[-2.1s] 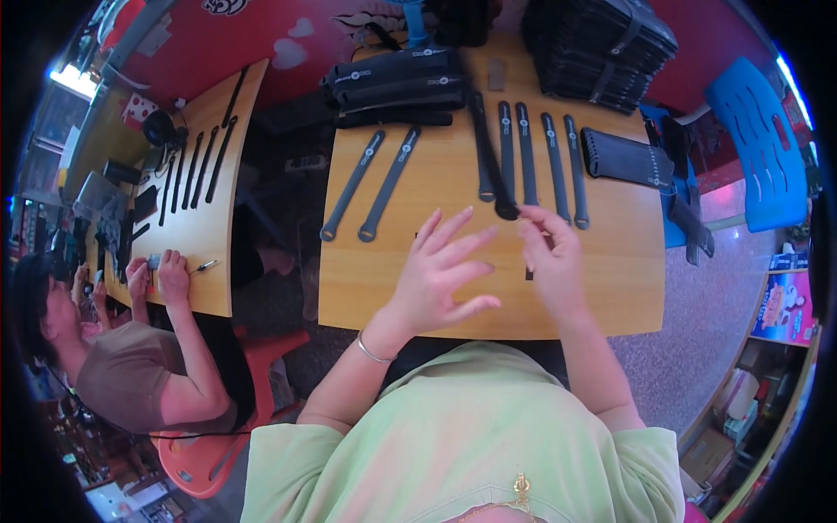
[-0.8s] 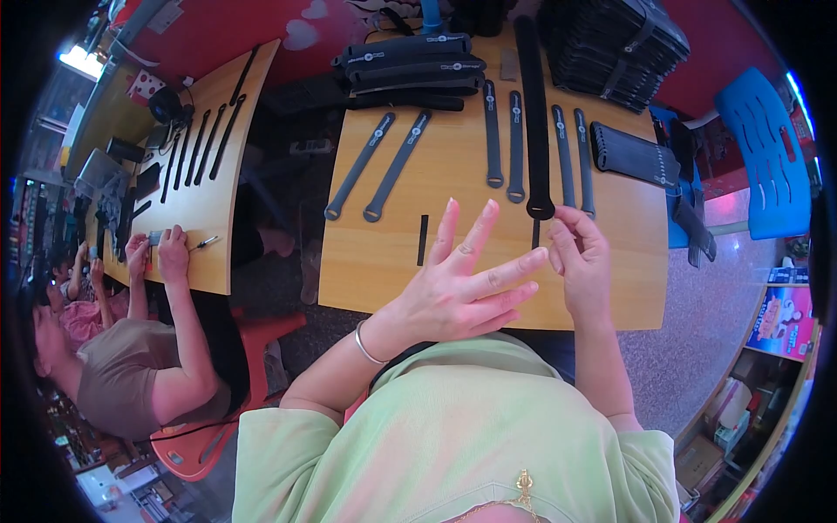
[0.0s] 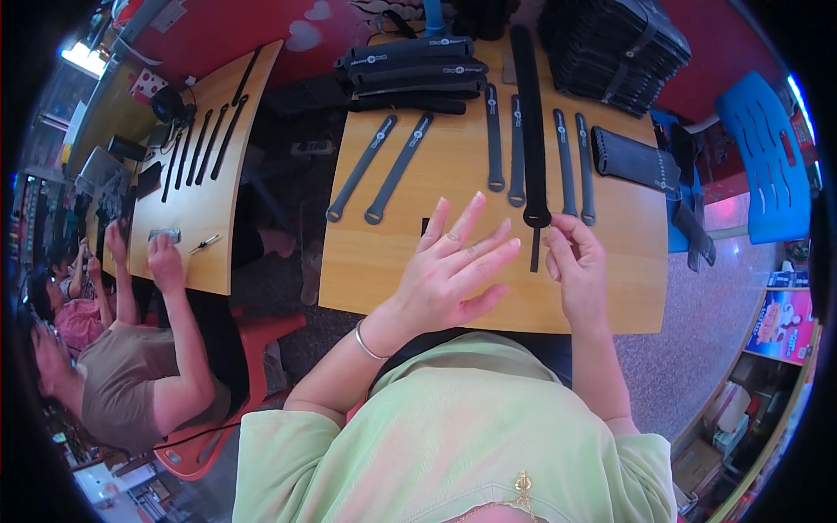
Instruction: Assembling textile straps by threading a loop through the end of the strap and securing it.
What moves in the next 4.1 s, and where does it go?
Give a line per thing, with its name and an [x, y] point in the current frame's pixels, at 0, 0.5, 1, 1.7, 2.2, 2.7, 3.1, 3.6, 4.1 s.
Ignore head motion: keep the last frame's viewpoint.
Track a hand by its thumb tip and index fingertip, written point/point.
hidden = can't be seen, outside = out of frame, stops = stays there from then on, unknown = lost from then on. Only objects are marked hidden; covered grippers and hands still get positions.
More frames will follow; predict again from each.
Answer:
dark gray strap with white logo: [531, 123] [528, 124] [479, 126] [426, 157] [414, 170] [453, 161] [453, 153] [494, 189] [431, 186]
small metal pick tool: hidden hidden hidden hidden hidden [494, 250] [503, 231] [514, 202] hidden
left hand: [497, 281]/[517, 240] [491, 266]/[490, 204] [503, 247]/[494, 198] [494, 236]/[485, 231] [487, 243]/[479, 246] [482, 260]/[467, 261] [489, 244]/[476, 251] [476, 256]/[466, 260] [447, 220]/[466, 212]
right hand: [554, 228]/[548, 214] [552, 229]/[545, 216] [524, 234]/[519, 221] [503, 245]/[500, 230] [499, 250]/[493, 237] [504, 249]/[496, 244] [500, 244]/[499, 237] [546, 205]/[538, 193] [507, 255]/[510, 211]

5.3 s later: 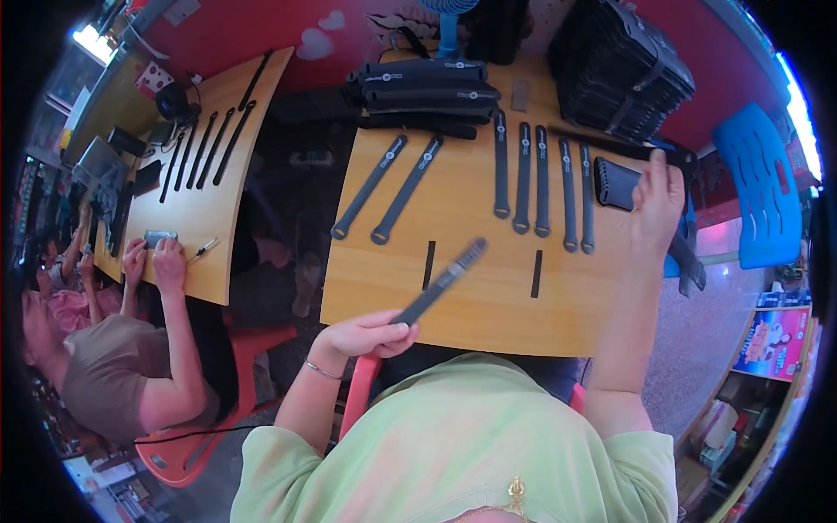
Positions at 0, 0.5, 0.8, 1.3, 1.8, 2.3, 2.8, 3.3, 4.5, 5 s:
dark gray strap with white logo: [435, 289] [390, 241] [393, 241] [396, 237] [384, 230] [399, 226] [507, 247] [443, 235] [430, 235] [431, 234]
dark gray strap with white logo: [620, 146] [462, 191] [448, 225] [454, 183] [444, 196] stops
small metal pick tool: hidden [495, 193] [483, 209] [443, 218] [427, 213] [432, 215] hidden hidden [520, 278] [522, 275]
left hand: [410, 324]/[412, 337] [371, 273]/[397, 306] [378, 272]/[404, 302] [381, 267]/[406, 295] [377, 256]/[402, 275] [392, 246]/[421, 257] [492, 280]/[520, 282] [487, 273]/[493, 255] [500, 258]/[494, 242] [499, 257]/[493, 243]
right hand: [661, 146]/[653, 163] [492, 192]/[494, 182] [476, 205]/[475, 194] [458, 218]/[456, 211] [432, 228]/[438, 208] [439, 231]/[443, 210] [510, 242]/[506, 223] [544, 261]/[532, 240] [529, 288]/[531, 269] [532, 286]/[533, 268]

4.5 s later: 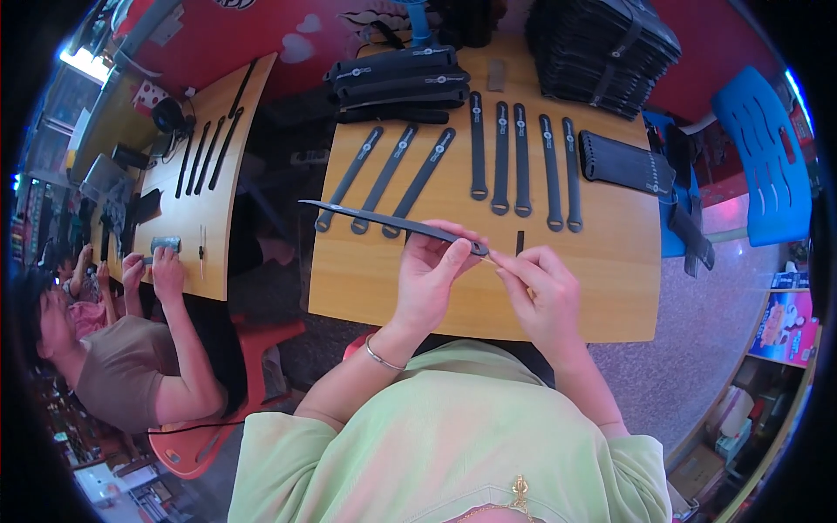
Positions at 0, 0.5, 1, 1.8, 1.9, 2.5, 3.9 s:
dark gray strap with white logo: [396, 222] [398, 222] [395, 240] [399, 257] [399, 257] [404, 255] [379, 234]
small metal pick tool: [492, 261] [493, 259] [490, 258] [485, 251] [485, 251] [483, 242] [476, 241]
left hand: [469, 242]/[463, 226] [468, 240]/[462, 226] [472, 242]/[464, 226] [467, 237]/[455, 230] [468, 237]/[455, 230] [474, 241]/[464, 235] [474, 241]/[471, 250]
right hand: [504, 271]/[502, 251] [506, 269]/[504, 251] [503, 267]/[506, 253] [494, 256]/[493, 253] [494, 255]/[492, 252] [497, 249]/[505, 228] [496, 250]/[488, 234]

